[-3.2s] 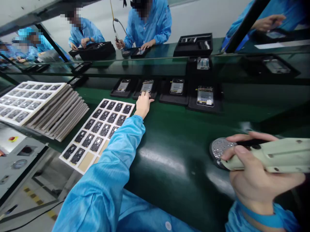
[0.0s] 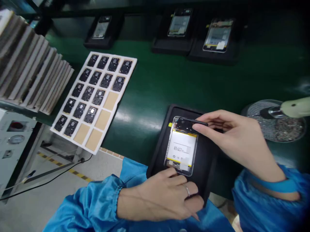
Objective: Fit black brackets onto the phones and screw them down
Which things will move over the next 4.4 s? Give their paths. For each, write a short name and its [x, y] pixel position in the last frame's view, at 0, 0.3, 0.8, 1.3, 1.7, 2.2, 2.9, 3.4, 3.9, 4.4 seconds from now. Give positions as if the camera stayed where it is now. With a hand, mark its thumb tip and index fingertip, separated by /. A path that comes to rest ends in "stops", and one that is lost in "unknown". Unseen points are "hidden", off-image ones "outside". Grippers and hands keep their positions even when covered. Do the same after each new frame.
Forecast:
left hand: [199, 209]/[189, 208] [180, 150]/[179, 141] [180, 147]/[180, 132] [182, 145]/[178, 131] [181, 146]/[179, 131] [181, 145]/[179, 131] [181, 146]/[180, 132] [185, 149]/[186, 133] [181, 131]/[181, 117] [174, 125]/[182, 117]
right hand: [189, 123]/[196, 122] [188, 124]/[190, 122] [189, 122]/[191, 121] [189, 122]/[192, 121] [191, 122]/[193, 121] [191, 121]/[192, 121] [192, 120]/[194, 120] [191, 121]/[193, 119] [189, 120]/[191, 119] [191, 128]/[182, 120]

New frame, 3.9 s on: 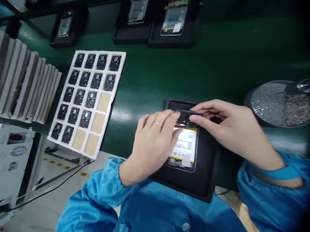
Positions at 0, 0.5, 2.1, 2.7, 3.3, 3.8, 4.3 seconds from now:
pale green electric screwdriver: [305, 86] [305, 86] hidden outside outside outside [304, 96]
left hand: [179, 127]/[178, 113] [172, 121]/[179, 112] [188, 146]/[192, 122] [176, 140]/[191, 121] [182, 140]/[191, 122] [194, 147]/[194, 123] [203, 154]/[197, 127]
right hand: [187, 115]/[189, 112] [189, 123]/[180, 115] unknown

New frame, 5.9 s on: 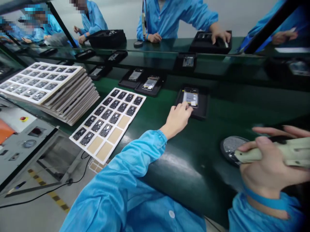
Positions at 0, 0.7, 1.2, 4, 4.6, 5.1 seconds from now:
black tray with open phone: [191, 99] [171, 92] stops
black tray with open phone: [151, 83] [149, 80] [151, 84] [178, 153] [182, 155] [183, 166]
black phone bracket: [191, 91] [181, 78] stops
black phone bracket: [87, 138] [87, 138] [87, 138] [172, 145] [197, 142] [187, 151]
pale green electric screwdriver: [286, 153] [285, 149] [284, 147] hidden [239, 137] [239, 137]
left hand: [186, 118]/[192, 114] [158, 94]/[154, 88] [163, 91]/[159, 86] [154, 150]/[160, 142] [176, 191]/[182, 192] [178, 174]/[180, 170]
right hand: [252, 139]/[279, 133] [239, 136]/[257, 133] [237, 134]/[251, 132] unknown

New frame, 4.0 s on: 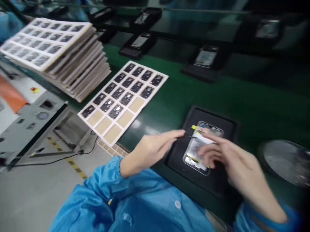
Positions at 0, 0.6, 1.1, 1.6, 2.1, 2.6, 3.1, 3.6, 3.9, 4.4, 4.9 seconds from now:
black tray with open phone: [204, 148] [202, 148] [203, 160] stops
black phone bracket: [195, 137] [228, 136] [213, 143] [213, 142] [213, 142] [214, 142] [214, 142] [214, 142] [213, 143] [212, 143] [209, 143]
left hand: [171, 140]/[180, 132] [188, 184]/[194, 186] [195, 170]/[198, 165] [199, 164]/[203, 150] [199, 163]/[202, 149] [199, 162]/[203, 148] [205, 167]/[204, 149] [214, 181]/[204, 149] [203, 145]/[209, 136] [198, 141]/[209, 138] [200, 141]/[207, 137]

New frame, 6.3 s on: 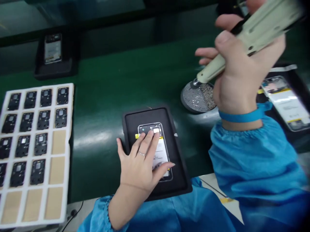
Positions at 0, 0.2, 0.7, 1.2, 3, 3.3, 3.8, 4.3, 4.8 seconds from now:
black phone bracket: [151, 131] [151, 131] [151, 131] [151, 131] [151, 131] [151, 131] [151, 131] [151, 131] [147, 141]
pale green electric screwdriver: [254, 34] [295, 31] [307, 30] [293, 33] [201, 139] [166, 147] [155, 148] [154, 151] [231, 106]
left hand: [163, 160]/[160, 134] [160, 157]/[161, 129] [154, 157]/[160, 130] [152, 155]/[157, 133] [172, 160]/[162, 137] [174, 163]/[163, 138] [175, 162]/[163, 140] [174, 162]/[164, 140] [185, 196]/[177, 181]
right hand: [205, 39]/[211, 8] [249, 25]/[241, 8] [249, 32]/[232, 34] [233, 44]/[233, 46] unknown

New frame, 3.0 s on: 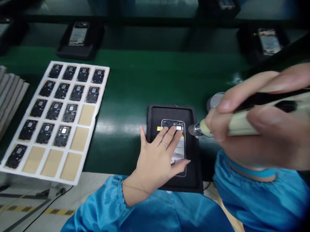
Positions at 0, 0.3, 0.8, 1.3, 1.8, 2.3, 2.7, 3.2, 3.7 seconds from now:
black tray with open phone: [173, 148] [173, 148] [173, 148] [173, 148] [171, 148] [165, 118] [148, 64] [140, 22] [140, 22]
black phone bracket: [173, 126] [173, 126] [173, 126] [173, 126] [171, 131] [166, 103] [149, 50] [144, 6] [144, 6]
pale green electric screwdriver: [271, 117] [224, 121] [202, 124] [203, 127] [294, 103] [308, 104] outside [304, 103] [285, 100]
left hand: [186, 156]/[181, 133] [187, 160]/[181, 135] [188, 159]/[181, 137] [188, 159]/[182, 137] [193, 192]/[186, 178] [179, 149]/[181, 145] [156, 91]/[160, 88] [173, 72]/[175, 61] [229, 75]/[227, 66]
right hand: [248, 114]/[248, 97] [188, 120]/[204, 108] [176, 125]/[189, 112] [171, 125]/[183, 120] [227, 103]/[252, 80] [262, 100]/[278, 90] [253, 103]/[259, 98] [241, 100]/[245, 98] [237, 96]/[238, 96]

